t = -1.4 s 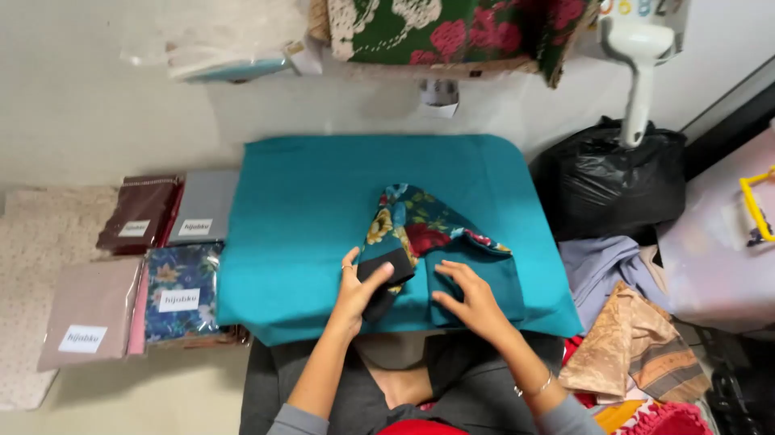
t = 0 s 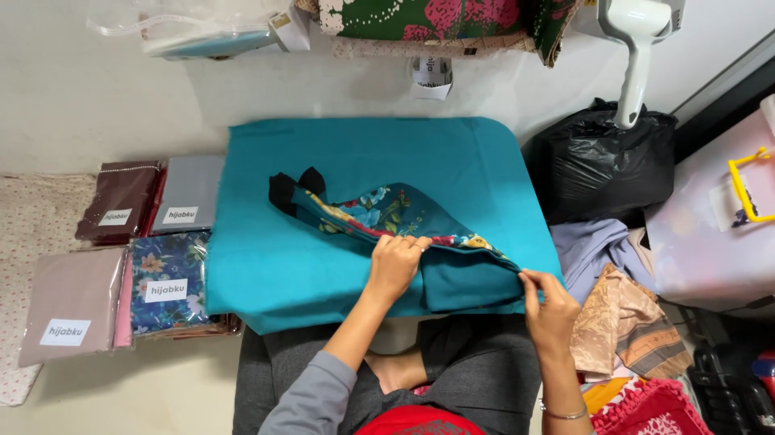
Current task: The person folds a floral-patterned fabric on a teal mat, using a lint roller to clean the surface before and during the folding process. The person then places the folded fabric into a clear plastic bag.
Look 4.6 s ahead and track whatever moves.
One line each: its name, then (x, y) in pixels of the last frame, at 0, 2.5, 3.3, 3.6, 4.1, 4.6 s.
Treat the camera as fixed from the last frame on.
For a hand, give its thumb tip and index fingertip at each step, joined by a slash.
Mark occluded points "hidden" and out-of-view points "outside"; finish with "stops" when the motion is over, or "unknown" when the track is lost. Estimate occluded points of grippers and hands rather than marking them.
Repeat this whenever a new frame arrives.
teal floral fabric with black border: (412, 239) (392, 220) (394, 251) (383, 221) stops
white lint roller: (638, 51) (638, 51) (638, 51) (638, 51) (656, 45) (372, 232)
left hand: (425, 243)/(426, 244) (68, 307)/(94, 263) (238, 389)/(257, 357) (309, 270)/(309, 248) (308, 228)/(289, 202) (286, 221)/(262, 200)
right hand: (522, 276)/(521, 275) (692, 246)/(686, 229) (610, 348)/(598, 324) (607, 205)/(620, 172) (638, 87)/(672, 56) (406, 258)/(387, 228)

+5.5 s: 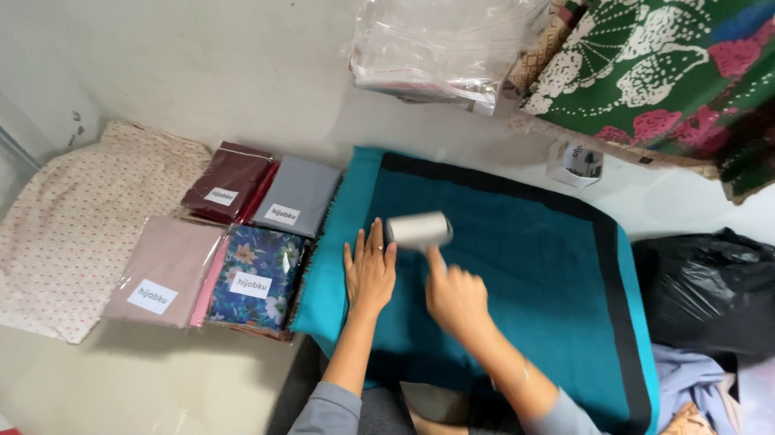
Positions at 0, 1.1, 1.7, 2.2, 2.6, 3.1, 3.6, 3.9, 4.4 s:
white lint roller: (430, 247) (481, 292) (511, 234) (570, 212) (584, 300) (594, 228) (630, 322) (544, 221) (571, 305)
left hand: (395, 244)/(378, 220) (406, 253)/(392, 228) (408, 257)/(391, 228) (407, 255)/(391, 228) (405, 258)/(387, 227) (403, 254)/(386, 228) (388, 255)/(378, 228) (388, 259)/(375, 231) (383, 261)/(369, 229)
right hand: (432, 279)/(434, 246) (480, 334)/(488, 295) (503, 262)/(512, 239) (559, 236)/(572, 216) (572, 333)/(593, 302) (581, 254)/(593, 234) (654, 360)/(642, 324) (555, 252)/(550, 224) (571, 343)/(580, 304)

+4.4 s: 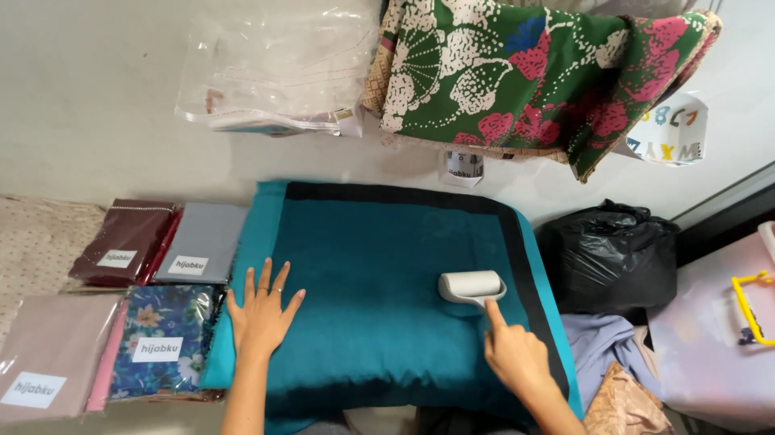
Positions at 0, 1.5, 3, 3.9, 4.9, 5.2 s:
white lint roller: (483, 301) (354, 216) (302, 272) (503, 264) (533, 308) (416, 234)
left hand: (302, 295)/(283, 265) (279, 293)/(284, 270) (265, 310)/(259, 287) (351, 317)/(328, 285) stops
right hand: (491, 337)/(494, 296) (378, 230)/(350, 215) (332, 285)/(298, 275) (516, 301)/(506, 268) (574, 345)/(543, 302) (444, 255)/(423, 234)

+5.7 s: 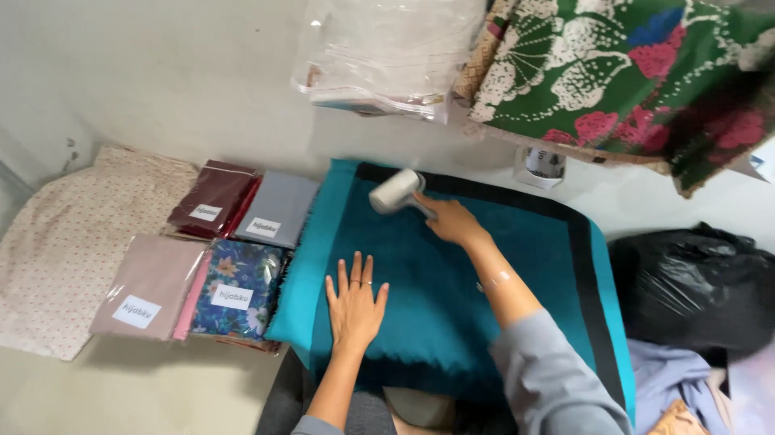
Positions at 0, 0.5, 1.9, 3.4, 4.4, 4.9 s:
teal floral fabric with black border: (463, 290) (463, 290) (463, 290) (463, 290) (471, 277) (480, 275)
white lint roller: (411, 199) (570, 359) (572, 321) (774, 188) stops
left hand: (387, 287)/(370, 260) (376, 294)/(359, 267) (408, 320)/(389, 283) (361, 224)/(339, 206) (382, 163)/(372, 165) (385, 211)/(392, 196)
right hand: (431, 221)/(415, 195) (617, 403)/(579, 355) (585, 367)/(582, 321) (594, 243)/(605, 237) (585, 208)/(599, 203) outside

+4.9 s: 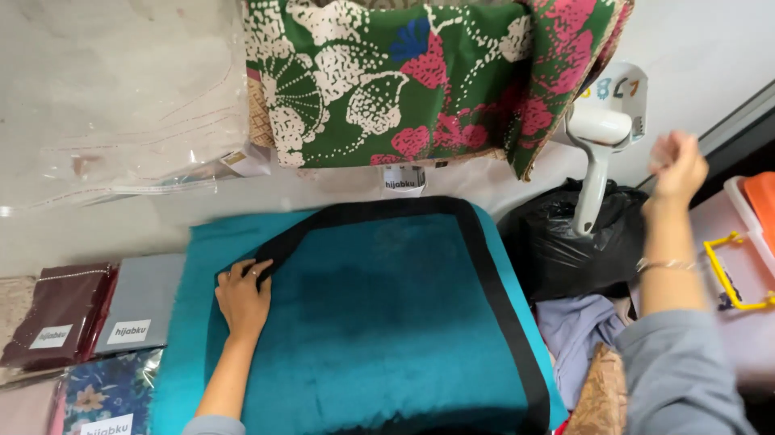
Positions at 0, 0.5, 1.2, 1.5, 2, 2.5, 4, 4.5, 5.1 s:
teal floral fabric with black border: (375, 320) (375, 317) (373, 315) (379, 331) (352, 352) (361, 391) (376, 382) (354, 425) (328, 394)
left hand: (264, 280)/(267, 262) (264, 278)/(265, 264) (262, 274)/(261, 261) (259, 263)/(262, 254) (246, 293)/(263, 280) (214, 385)/(232, 364) (232, 330)/(219, 326) (172, 383)/(160, 385) (135, 281)/(143, 289)
right hand: (689, 137)/(671, 134) (683, 58)/(651, 63) (771, 59)/(725, 48) (464, 283)/(458, 272) (381, 241)/(370, 235) (520, 299)/(516, 291) (491, 277)/(495, 265) (547, 297)/(554, 282) (533, 232)/(530, 223)

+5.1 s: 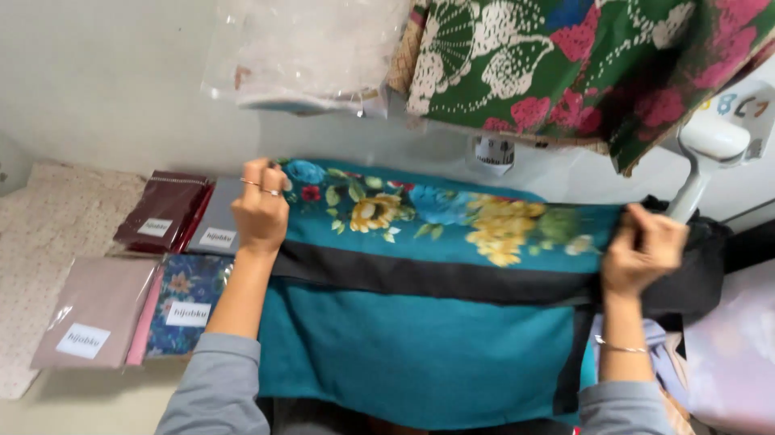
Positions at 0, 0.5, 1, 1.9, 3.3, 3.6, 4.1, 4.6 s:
teal floral fabric with black border: (436, 290) (416, 278) (415, 284) (417, 291) stops
white lint roller: (705, 167) (705, 167) (705, 167) (705, 167) (328, 206) (347, 245) (362, 216) (426, 226)
left hand: (274, 172)/(281, 179) (363, 265)/(360, 243) (303, 231)/(315, 228) (285, 262)/(290, 255) (291, 261)/(284, 229) (290, 263)/(287, 228) (319, 254)/(307, 234) (329, 259)/(305, 234)
right hand: (629, 218)/(631, 206) (505, 260)/(511, 242) (560, 276)/(548, 260) (662, 262)/(655, 251) (337, 224)/(338, 200) (359, 271)/(359, 243) (370, 242)/(373, 213) (427, 254)/(437, 228)

